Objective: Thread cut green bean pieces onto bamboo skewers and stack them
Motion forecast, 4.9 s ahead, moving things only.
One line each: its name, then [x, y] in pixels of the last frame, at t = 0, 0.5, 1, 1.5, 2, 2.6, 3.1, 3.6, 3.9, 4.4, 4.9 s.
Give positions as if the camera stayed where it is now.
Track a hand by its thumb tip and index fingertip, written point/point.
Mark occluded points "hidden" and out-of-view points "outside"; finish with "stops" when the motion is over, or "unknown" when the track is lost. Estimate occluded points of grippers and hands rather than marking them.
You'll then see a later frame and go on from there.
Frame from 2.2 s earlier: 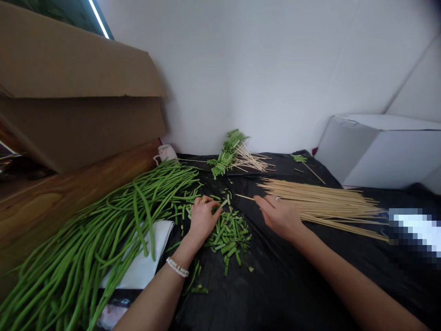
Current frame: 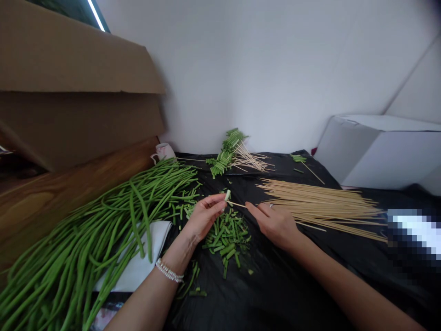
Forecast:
bamboo skewer: [275, 215] [276, 215] [276, 215] [275, 215] [274, 216] [268, 216] [266, 217] [266, 219] [263, 221] [273, 216] [272, 216]
pale green bean piece: [227, 198] [227, 200] [227, 200] [226, 200] [226, 199] [227, 198] [228, 200] [230, 201] [240, 209] [245, 203] [245, 203]
left hand: [226, 204]/[226, 197] [226, 203]/[227, 197] [226, 203]/[226, 198] [226, 203]/[226, 198] [225, 203]/[225, 198] [227, 203]/[227, 201] [229, 207]/[229, 204] [230, 210]/[230, 206] [240, 219]/[240, 214] [209, 223]/[220, 222] [220, 215]/[226, 214]
right hand: [256, 213]/[247, 204] [257, 212]/[248, 204] [257, 212]/[248, 204] [256, 213]/[247, 205] [254, 214]/[246, 206] [254, 214]/[247, 207] [254, 216]/[247, 210] [253, 218]/[246, 212] [245, 221]/[241, 218] [255, 212]/[250, 208] [254, 212]/[250, 207]

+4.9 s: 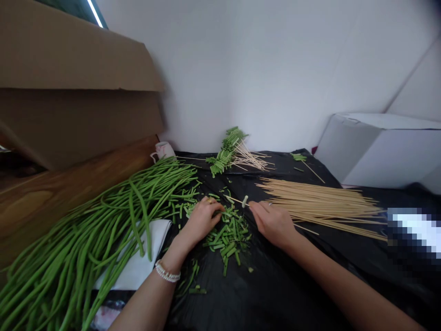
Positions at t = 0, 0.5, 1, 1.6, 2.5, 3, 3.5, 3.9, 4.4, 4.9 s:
green bean piece: hidden [220, 195] [221, 195] [222, 196] [226, 202] [240, 201] [240, 202] [238, 205] stops
left hand: [219, 214]/[226, 213] [221, 200]/[222, 196] [221, 200]/[220, 196] [223, 203]/[220, 201] [227, 208]/[226, 206] [213, 198]/[209, 207] [219, 213]/[217, 215] [220, 202]/[220, 199] stops
right hand: [253, 210]/[249, 206] [252, 213]/[245, 205] [254, 213]/[245, 205] [253, 215]/[244, 207] [250, 219]/[241, 210] [255, 212]/[248, 205] [254, 212]/[247, 205] [251, 214]/[246, 208] stops

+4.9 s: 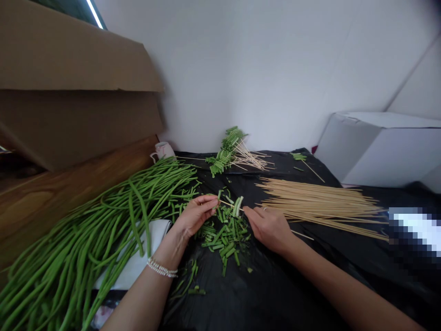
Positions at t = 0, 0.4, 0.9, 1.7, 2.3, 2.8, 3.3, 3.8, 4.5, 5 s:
green bean piece: [219, 199] [221, 198] [224, 202] [237, 201] [238, 201] [236, 204] [235, 204] [233, 206] [237, 201] [238, 201]
green bean piece: hidden hidden hidden hidden [224, 205] [222, 197] [222, 197] [228, 204] [235, 201] [235, 200]
left hand: [219, 202]/[217, 199] [221, 201]/[219, 198] [227, 208]/[226, 208] [226, 220]/[222, 216] [227, 215]/[224, 207] [225, 206]/[222, 201] [226, 205]/[222, 200] [227, 209]/[226, 208] [220, 242]/[217, 234] [222, 202]/[222, 203]

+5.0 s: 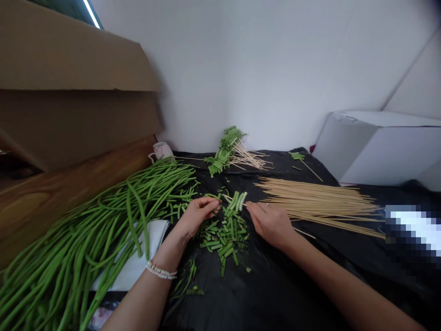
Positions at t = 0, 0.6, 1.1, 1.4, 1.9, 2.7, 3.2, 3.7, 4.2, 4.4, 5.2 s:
green bean piece: [218, 198] [219, 197] [219, 197] [220, 197] [221, 198] [223, 200] [232, 196] [233, 196] [231, 197] stops
left hand: [221, 202]/[220, 203] [220, 203]/[219, 198] [221, 205]/[218, 198] [222, 205]/[219, 199] [221, 203]/[219, 199] [222, 203]/[220, 196] [233, 212]/[226, 212] [234, 223]/[232, 224] [219, 201]/[217, 196] [219, 201]/[218, 196] [227, 239]/[228, 233]

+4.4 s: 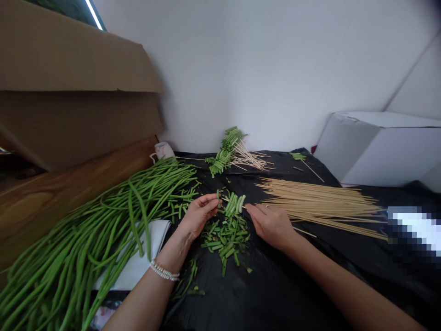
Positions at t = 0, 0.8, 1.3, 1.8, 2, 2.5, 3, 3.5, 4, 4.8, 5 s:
green bean piece: hidden hidden hidden [220, 198] [219, 198] [221, 198] [223, 201] [226, 201] [229, 200] [225, 203] [225, 204]
left hand: [220, 201]/[219, 196] [228, 239]/[229, 234] [222, 208]/[221, 207] [219, 202]/[219, 197] [217, 201]/[218, 197] [219, 202]/[220, 198] [223, 206]/[220, 202] [220, 200]/[223, 202] [213, 228]/[209, 226] [217, 203]/[217, 198] [217, 203]/[215, 198]

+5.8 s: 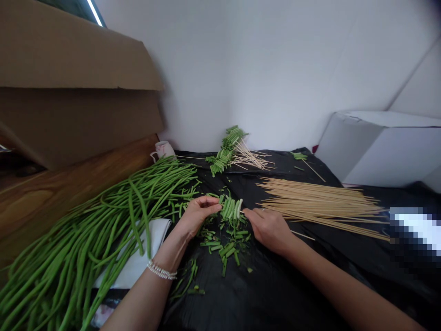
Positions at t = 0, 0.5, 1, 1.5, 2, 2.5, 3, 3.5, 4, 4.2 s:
green bean piece: [225, 206] [225, 205] [226, 205] [229, 198] [228, 199] [227, 201] stops
left hand: [223, 207]/[220, 202] [221, 205]/[218, 203] [225, 209]/[222, 206] [208, 203]/[206, 206] [208, 218]/[211, 217] [217, 201]/[217, 196] [220, 202]/[220, 197] stops
right hand: [252, 218]/[244, 215] [252, 216]/[244, 213] [252, 216]/[243, 213] [256, 211]/[248, 205] [255, 212]/[247, 206] [254, 213]/[246, 207] [253, 213]/[245, 209] stops

